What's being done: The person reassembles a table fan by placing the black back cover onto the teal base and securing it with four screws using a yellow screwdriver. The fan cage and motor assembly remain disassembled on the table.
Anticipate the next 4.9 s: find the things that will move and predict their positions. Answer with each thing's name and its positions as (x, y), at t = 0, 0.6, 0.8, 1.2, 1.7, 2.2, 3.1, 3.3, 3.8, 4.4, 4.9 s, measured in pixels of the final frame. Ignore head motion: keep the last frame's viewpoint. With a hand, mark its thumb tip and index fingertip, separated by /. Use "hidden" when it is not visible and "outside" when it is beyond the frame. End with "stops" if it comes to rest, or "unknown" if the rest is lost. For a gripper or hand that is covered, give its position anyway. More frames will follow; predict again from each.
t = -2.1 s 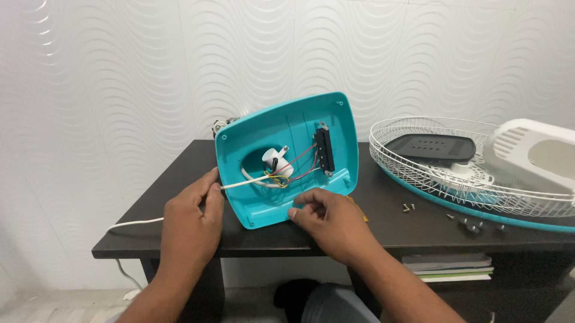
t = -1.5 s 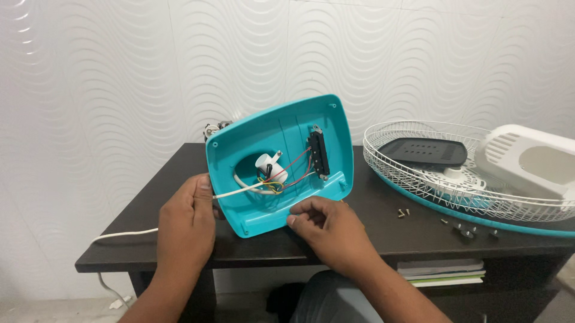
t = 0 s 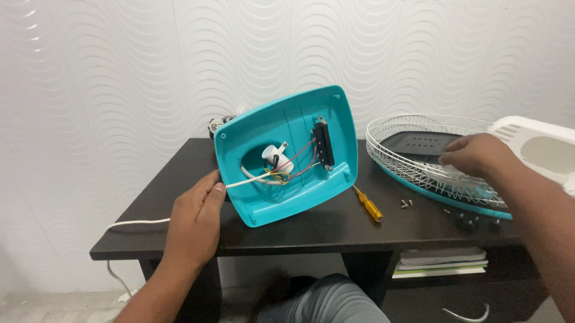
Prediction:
teal fan base: (287, 156) (287, 157) (287, 157) (286, 156) (274, 165) (223, 154) (286, 154) (290, 154) (289, 154) (283, 145) (277, 135)
black vented base cover: (422, 144) (419, 141) (418, 132) (467, 44) (374, 111) (311, 153) (299, 160) (298, 157) (294, 157) (266, 161) (282, 131)
left hand: (218, 184)/(229, 170) (218, 187)/(229, 173) (218, 186)/(229, 175) (217, 185)/(228, 175) (219, 185)/(234, 179) (221, 184)/(239, 175) (246, 190)/(240, 187) (246, 188)/(240, 184) (243, 185)/(238, 186) (203, 158)/(210, 183) (209, 103)/(211, 146)
right hand: (442, 166)/(445, 154) (439, 156)/(441, 149) (447, 133)/(452, 130) (525, 70)/(542, 71) (420, 159)/(407, 162) (372, 175)/(370, 174) (354, 178)/(361, 177) (352, 172)/(361, 164) (352, 149)/(343, 155) (332, 155)/(328, 161) (359, 141)/(348, 145)

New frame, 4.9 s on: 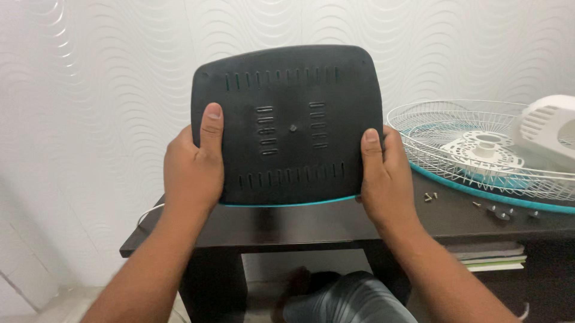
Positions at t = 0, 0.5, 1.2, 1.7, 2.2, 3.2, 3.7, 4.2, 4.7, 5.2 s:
teal fan base: (287, 130) hidden hidden (289, 153) (300, 174) (289, 162) stops
black vented base cover: (288, 126) (291, 77) (308, 100) (288, 157) (302, 179) (290, 166) stops
left hand: (217, 102)/(224, 144) (189, 59)/(224, 105) (224, 88)/(215, 92) (213, 91)/(214, 119) (244, 122)/(236, 135) (263, 178)/(237, 158) (261, 187)/(247, 174) (260, 186)/(245, 179) stops
right hand: (373, 131)/(362, 136) (393, 78)/(386, 62) (397, 98)/(387, 99) (368, 146)/(365, 149) (371, 99)/(366, 138) (327, 203)/(353, 156) (346, 201)/(379, 170) (510, 230)/(542, 224) (497, 222)/(522, 219) (500, 221)/(513, 223)

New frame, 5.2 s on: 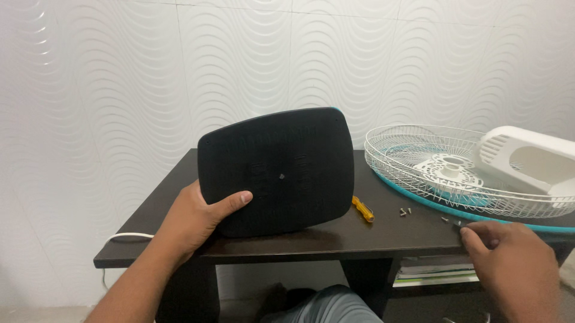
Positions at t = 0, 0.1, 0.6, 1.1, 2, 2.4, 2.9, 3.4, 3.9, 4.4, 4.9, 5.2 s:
teal fan base: (277, 170) (277, 171) (276, 170) (278, 171) (292, 171) (302, 169) (315, 169) (317, 167) stops
black vented base cover: (279, 173) (278, 173) (278, 173) (279, 173) (292, 173) (305, 172) (318, 172) (321, 175) (323, 173) stops
yellow screwdriver: (362, 209) (362, 209) (362, 209) (362, 209) (362, 209) (362, 209) (362, 209) (362, 209) (362, 209) (367, 213) (346, 158) (316, 163)
screw with black rubber foot: (464, 229) (463, 229) (439, 210) (290, 202) (253, 147) (252, 134) (260, 143) (265, 141) (268, 145) (267, 144) stops
left hand: (251, 194)/(233, 189) (254, 191)/(232, 190) (252, 192)/(233, 191) (246, 187)/(234, 193) (234, 158)/(211, 123) (245, 155)/(237, 122) (267, 155)/(256, 129) (267, 162)/(255, 128) (271, 159)/(275, 122) (273, 156)/(280, 125) (268, 157)/(271, 126) (268, 156)/(273, 126)
right hand: (467, 235)/(477, 237) (469, 234)/(478, 235) (449, 209)/(445, 214) (298, 193)/(285, 199) (255, 155)/(256, 144) (255, 142)/(254, 136) (268, 153)/(269, 136) (267, 147)/(266, 131) (377, 198)/(387, 182) (373, 215)/(385, 201) (360, 160)/(366, 159) (315, 170)/(326, 151)

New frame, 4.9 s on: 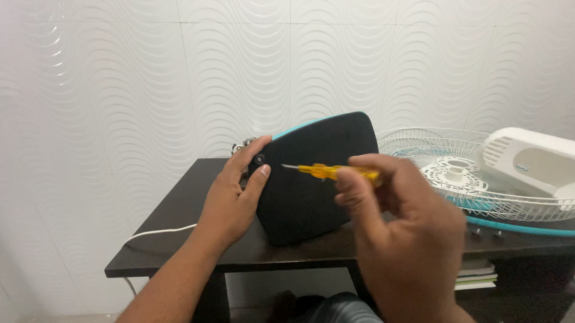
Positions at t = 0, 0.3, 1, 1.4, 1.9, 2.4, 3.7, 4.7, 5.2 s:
yellow screwdriver: (331, 172) (299, 177) (286, 177) (280, 173) (288, 169) (281, 165) (282, 162) (293, 163) (291, 167)
left hand: (266, 169)/(268, 139) (265, 169)/(269, 139) (266, 168)/(270, 140) (266, 169)/(270, 141) (265, 169)/(271, 142) (265, 169)/(269, 141) (269, 167)/(272, 140) (291, 169)/(278, 141) (287, 172)/(284, 159)
right hand: (348, 173)/(355, 171) (305, 183)/(316, 164) (299, 188)/(305, 167) (300, 192)/(298, 174) (300, 185)/(299, 158) (288, 167)/(299, 157) (284, 170)/(301, 154) (290, 162)/(309, 159) (285, 177)/(301, 159)

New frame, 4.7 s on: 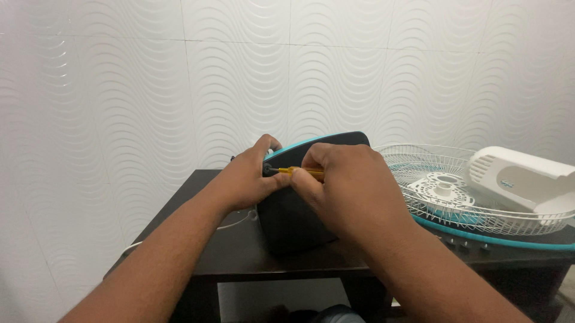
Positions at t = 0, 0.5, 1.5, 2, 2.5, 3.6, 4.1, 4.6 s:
yellow screwdriver: (299, 172) (296, 177) (301, 171) (283, 170) (284, 171) (296, 176) (278, 174) (285, 174)
left hand: (291, 179)/(279, 152) (287, 182)/(283, 169) (292, 180)/(284, 169) (293, 180)/(280, 170) (294, 184)/(280, 172) (291, 195)/(277, 176) (291, 187)/(279, 171) (294, 186)/(284, 168)
right hand: (292, 172)/(309, 169) (287, 186)/(301, 170) (291, 174)/(310, 170) (286, 170)/(308, 187) (286, 179)/(305, 183) (288, 182)/(299, 176) (300, 196)/(293, 183) (295, 190)/(300, 182)

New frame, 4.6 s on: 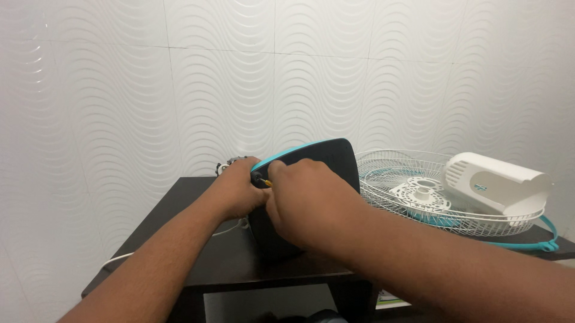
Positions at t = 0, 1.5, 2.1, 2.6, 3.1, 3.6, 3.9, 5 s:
yellow screwdriver: (268, 183) (271, 183) (264, 179) (274, 186) (324, 213) (321, 218) stops
left hand: (278, 194)/(268, 176) (284, 197)/(262, 187) (276, 194)/(263, 177) (280, 195)/(262, 188) (275, 180)/(260, 154) (266, 178)/(256, 172) (265, 181)/(260, 172) (260, 186)/(257, 168)
right hand: (278, 199)/(283, 191) (277, 181)/(268, 192) (283, 203)/(278, 186) (283, 181)/(276, 192) (324, 223)/(319, 213) (321, 228)/(309, 226) stops

